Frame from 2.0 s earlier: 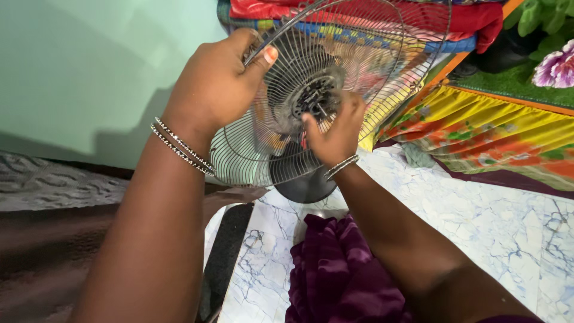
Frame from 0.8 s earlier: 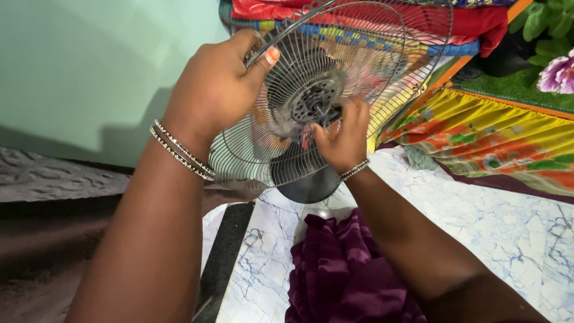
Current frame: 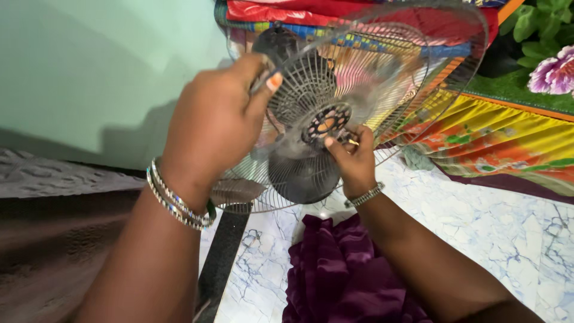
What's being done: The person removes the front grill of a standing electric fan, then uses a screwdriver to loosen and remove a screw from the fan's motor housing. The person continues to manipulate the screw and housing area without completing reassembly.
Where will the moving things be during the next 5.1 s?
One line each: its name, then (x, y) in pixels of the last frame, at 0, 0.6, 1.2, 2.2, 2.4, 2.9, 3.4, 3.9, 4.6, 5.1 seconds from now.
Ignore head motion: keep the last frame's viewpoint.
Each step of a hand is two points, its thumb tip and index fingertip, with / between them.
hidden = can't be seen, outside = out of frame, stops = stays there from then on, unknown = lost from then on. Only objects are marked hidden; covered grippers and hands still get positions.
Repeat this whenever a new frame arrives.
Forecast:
round wire fan grill: (330, 117) (366, 162) (327, 187) (266, 241) (258, 235) (254, 232) (255, 231) (253, 230) (251, 229) (258, 228)
black plastic lock nut: (343, 137) (358, 175) (343, 187) (276, 230) (266, 222) (264, 220) (265, 219) (264, 219) (260, 216) (268, 217)
left hand: (277, 82)/(265, 72) (293, 208)/(292, 163) (259, 205)/(258, 193) (182, 303)/(202, 294) (176, 305)/(196, 294) (170, 300)/(190, 290) (171, 298)/(190, 290) (169, 298)/(186, 288) (169, 298)/(188, 287) (176, 290)/(193, 285)
right hand: (329, 141)/(346, 127) (351, 179)/(363, 158) (336, 197)/(345, 175) (339, 150)/(343, 144) (315, 133)/(318, 115) (304, 148)/(302, 145) (336, 105)/(332, 106) (334, 114)/(329, 115) (324, 106)/(324, 104) (310, 119)/(314, 120)

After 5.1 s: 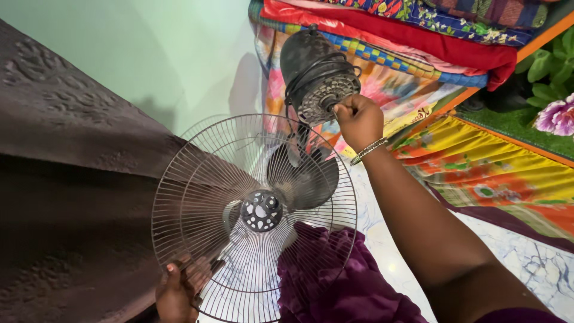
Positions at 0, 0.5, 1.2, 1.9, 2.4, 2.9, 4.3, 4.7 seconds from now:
round wire fan grill: (260, 212) (257, 213) (253, 213) (261, 209) (275, 210) (274, 209) (301, 221) (343, 232)
black plastic lock nut: (272, 203) (268, 203) (265, 203) (272, 200) (286, 201) (286, 200) (309, 214) hidden
left hand: (171, 259)/(186, 259) (167, 266)/(184, 259) (162, 265)/(183, 262) (172, 254)/(189, 255) (189, 256)/(205, 253) (189, 258)/(206, 255) (215, 248)/(229, 248) (265, 223)/(273, 230)
right hand: (337, 108)/(340, 110) (342, 112)/(343, 119) (352, 120)/(349, 123) (370, 116)/(371, 119) (313, 185)/(309, 185) (306, 177)/(311, 175) (380, 221)/(374, 218) (418, 263)/(410, 259)

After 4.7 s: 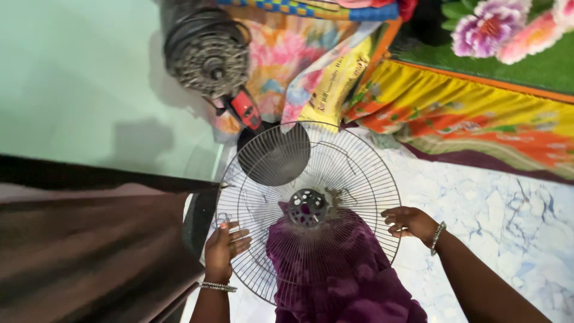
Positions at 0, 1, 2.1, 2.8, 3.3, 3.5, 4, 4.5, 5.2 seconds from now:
round wire fan grill: (307, 209) (353, 202) (337, 196) hidden hidden hidden hidden hidden hidden
left hand: (222, 223)/(236, 225) (260, 246)/(249, 231) (252, 257)/(241, 242) (246, 253)/(238, 236) (262, 258)/(251, 238) (257, 244)/(244, 227) (206, 200)/(182, 174) (209, 140)/(184, 109) (214, 86)/(200, 35)
right hand: (391, 218)/(383, 214) (365, 251)/(360, 249) (302, 196)/(297, 183) (359, 250)/(358, 235) (338, 241)/(337, 233) (346, 222)/(345, 214) (322, 150)/(320, 143) (262, 95)/(258, 90) (257, 83)/(261, 89)

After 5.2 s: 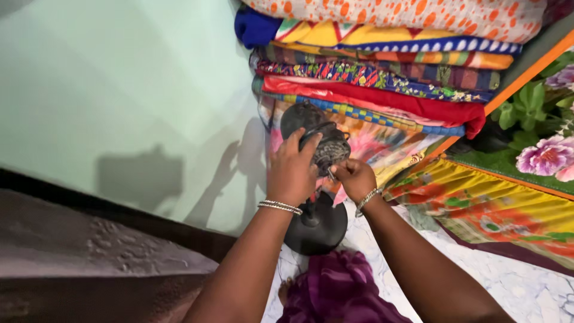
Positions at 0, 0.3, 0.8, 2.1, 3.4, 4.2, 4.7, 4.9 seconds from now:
left hand: (315, 169)/(318, 135) (322, 158)/(332, 126) (316, 157)/(328, 131) (313, 124)/(315, 107) (314, 276)/(318, 279) (265, 300)/(268, 287) (262, 295)/(263, 273) (274, 269)/(272, 243)
right hand: (333, 168)/(335, 174) (339, 167)/(341, 171) (340, 169)/(340, 171) (353, 142)/(362, 126) (408, 216)/(397, 218) (354, 184)/(349, 183) (331, 165)/(341, 165) (328, 166)/(337, 165)

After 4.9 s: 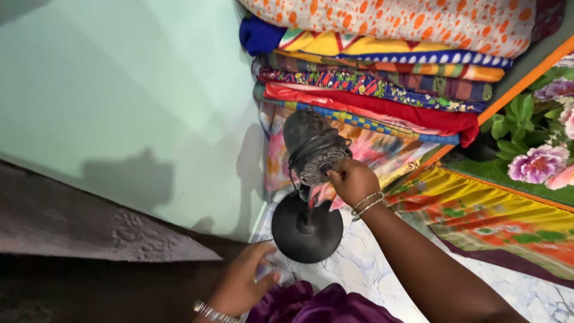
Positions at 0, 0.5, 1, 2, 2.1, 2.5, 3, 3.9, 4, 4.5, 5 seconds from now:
left hand: (277, 276)/(274, 249) (320, 181)/(334, 142) (321, 172)/(337, 145) (318, 187)/(318, 169) (319, 195)/(321, 181) (320, 189)/(319, 178) (325, 179)/(322, 178) (323, 189)/(324, 188) (328, 186)/(327, 187) (318, 186)/(318, 186) (316, 183)/(318, 184)
right hand: (329, 174)/(338, 173) (329, 183)/(333, 179) (335, 190)/(339, 186) (339, 184)/(337, 177) (338, 181)/(335, 175) (330, 178)/(330, 175) (328, 176)/(329, 175) (334, 185)/(329, 175) (331, 187)/(327, 178) (333, 183)/(331, 180) (328, 191)/(324, 186)

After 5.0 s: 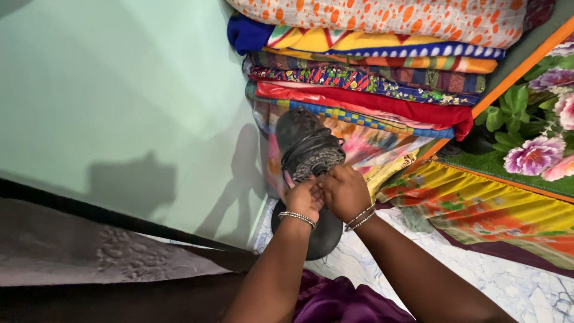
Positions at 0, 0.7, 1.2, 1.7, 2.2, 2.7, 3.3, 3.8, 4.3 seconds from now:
left hand: (314, 177)/(315, 179) (323, 182)/(327, 186) (322, 187)/(324, 186) (312, 181)/(314, 179) (310, 178)/(314, 175) (312, 187)/(316, 184) (324, 194)/(323, 195) (306, 182)/(309, 185) (316, 174)/(318, 180)
right hand: (325, 186)/(321, 182) (331, 182)/(325, 182) (325, 183)/(322, 184) (330, 167)/(331, 171) (341, 165)/(340, 168) (337, 179)/(337, 185) (327, 204)/(324, 190) (339, 176)/(336, 175) (322, 173)/(329, 172)

